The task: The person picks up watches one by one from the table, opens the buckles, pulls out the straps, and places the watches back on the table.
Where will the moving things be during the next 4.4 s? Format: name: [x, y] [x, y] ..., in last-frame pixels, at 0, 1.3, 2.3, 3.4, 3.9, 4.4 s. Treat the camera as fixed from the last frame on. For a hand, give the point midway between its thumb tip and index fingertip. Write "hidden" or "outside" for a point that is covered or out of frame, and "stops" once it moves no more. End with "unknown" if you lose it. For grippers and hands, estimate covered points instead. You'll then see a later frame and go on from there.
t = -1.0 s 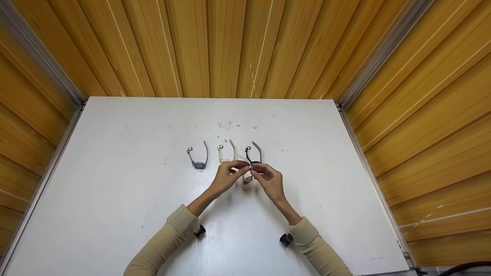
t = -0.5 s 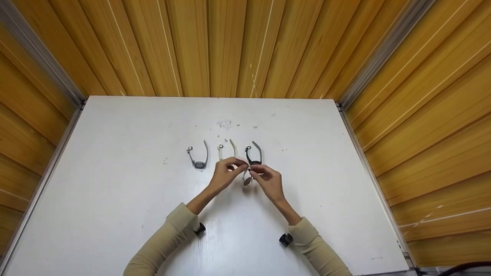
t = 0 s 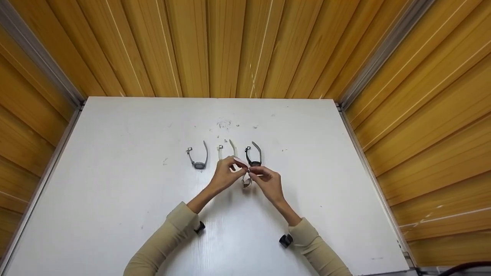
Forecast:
pale pink wristwatch: [247, 181] [245, 177] [246, 177] [248, 177] [253, 178] [272, 165]
left hand: [251, 170] [253, 171] [247, 166] [244, 160] [249, 165] [269, 153]
right hand: [254, 174] [255, 170] [255, 172] [262, 167] [270, 166] [287, 154]

